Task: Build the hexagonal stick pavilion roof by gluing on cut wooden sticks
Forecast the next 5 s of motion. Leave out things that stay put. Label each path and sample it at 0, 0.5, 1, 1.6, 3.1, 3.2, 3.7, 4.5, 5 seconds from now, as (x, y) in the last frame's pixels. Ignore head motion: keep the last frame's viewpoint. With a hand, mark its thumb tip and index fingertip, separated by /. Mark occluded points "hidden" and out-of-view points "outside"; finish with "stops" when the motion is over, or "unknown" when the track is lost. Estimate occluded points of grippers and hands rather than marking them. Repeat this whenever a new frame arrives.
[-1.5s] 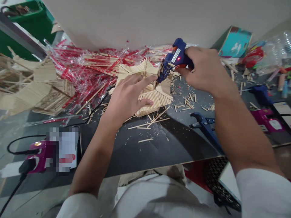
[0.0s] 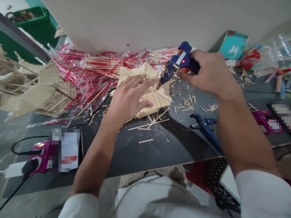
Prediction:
blue hot glue gun with orange trigger: (179, 62) (205, 76) (203, 98) stops
right hand: (179, 75)/(182, 66) (194, 89)/(203, 86) (178, 97)/(178, 85) (158, 107)/(157, 95) (175, 92)/(175, 93) (176, 91)/(175, 93) (177, 92)/(175, 92) (180, 88)/(176, 94) (171, 94)/(175, 96)

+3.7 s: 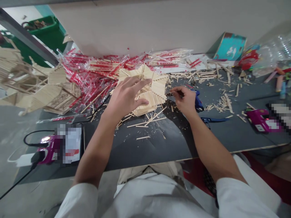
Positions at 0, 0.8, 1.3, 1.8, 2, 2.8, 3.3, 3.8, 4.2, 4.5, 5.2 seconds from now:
right hand: (172, 91)/(171, 92) (175, 88)/(172, 93) (168, 93)/(171, 95) (173, 91)/(169, 91) (170, 93)/(170, 93) (170, 93)/(167, 93) (173, 92)/(169, 91) (170, 93)/(169, 93) (171, 93)/(169, 92) (170, 98)/(167, 96) (158, 111)/(158, 112)

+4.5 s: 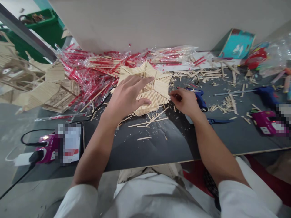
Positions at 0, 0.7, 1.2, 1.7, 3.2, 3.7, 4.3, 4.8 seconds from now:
left hand: (149, 101)/(155, 79) (149, 100)/(156, 79) (149, 101)/(156, 79) (152, 102)/(155, 79) (129, 85)/(121, 62) (114, 80)/(113, 78) (121, 91)/(120, 91) (120, 91)/(120, 91)
right hand: (173, 97)/(170, 96) (160, 111)/(160, 112) (159, 114)/(156, 114) (159, 115)/(159, 115) (163, 109)/(163, 109) (160, 112)/(165, 107) (165, 95)/(167, 86) (158, 103)/(159, 99)

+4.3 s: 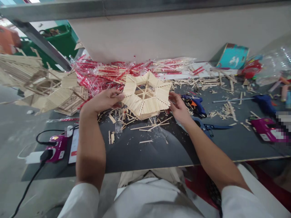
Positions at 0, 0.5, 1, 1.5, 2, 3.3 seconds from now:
short cut wooden stick: (145, 130) (145, 130) (145, 130) (145, 130) (145, 130) (146, 137)
left hand: (126, 97)/(125, 97) (125, 97)/(125, 97) (125, 94)/(126, 94) (123, 96)/(121, 91) stops
right hand: (166, 101)/(167, 93) (159, 109)/(161, 105) (158, 114)/(163, 114) (160, 121)/(163, 121) (148, 132)/(146, 129) (151, 138)/(150, 139)

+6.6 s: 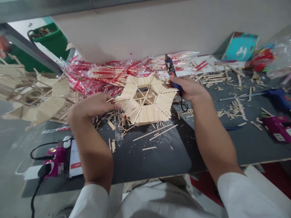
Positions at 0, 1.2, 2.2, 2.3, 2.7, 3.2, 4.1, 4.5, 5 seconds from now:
hexagonal wooden stick pavilion: (146, 99) (151, 104) stops
blue hot glue gun with orange trigger: (173, 73) (203, 41) (158, 60) (156, 62) (154, 66) (153, 71) (153, 68) (154, 67) (157, 66)
short cut wooden stick: (111, 99) hidden (124, 72) (125, 74) (129, 75) (130, 75) (134, 76) (142, 79) (144, 81)
left hand: (120, 108)/(110, 109) (116, 76)/(119, 81) (130, 78)/(126, 73) (131, 81)/(127, 75) (138, 81)/(130, 78) (138, 79)/(133, 81) (136, 82)/(138, 72) (138, 82)/(140, 75) (140, 81)/(141, 77)
right hand: (167, 77)/(169, 82) (185, 68)/(200, 58) (162, 70)/(163, 55) (162, 70)/(162, 56) (163, 68)/(162, 62) (162, 70)/(161, 66) (164, 67)/(162, 65) (164, 67)/(164, 65) (166, 67)/(166, 65)

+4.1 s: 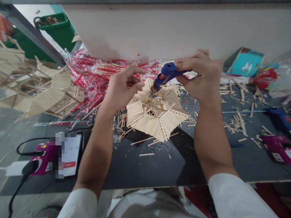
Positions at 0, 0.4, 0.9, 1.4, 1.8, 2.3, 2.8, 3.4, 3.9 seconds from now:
blue hot glue gun with orange trigger: (167, 74) (169, 74) (173, 73) (178, 70) (202, 49) (208, 76) (195, 88) (197, 92) (197, 92)
short cut wooden stick: (141, 79) (149, 82) (151, 84) (152, 88) (152, 93) (153, 97) stops
left hand: (143, 85)/(146, 75) (144, 85)/(148, 78) (147, 84)/(149, 80) (150, 87)/(146, 83) (152, 88)/(149, 85) (151, 89)/(151, 86) (151, 89)/(151, 86) stops
right hand: (174, 73)/(173, 71) (175, 73)/(175, 71) (175, 74)/(177, 71) (182, 71)/(182, 68) (195, 64)/(205, 44) (203, 85)/(222, 76) (194, 94)/(203, 85) (195, 86)/(202, 82) (205, 67)/(205, 56)

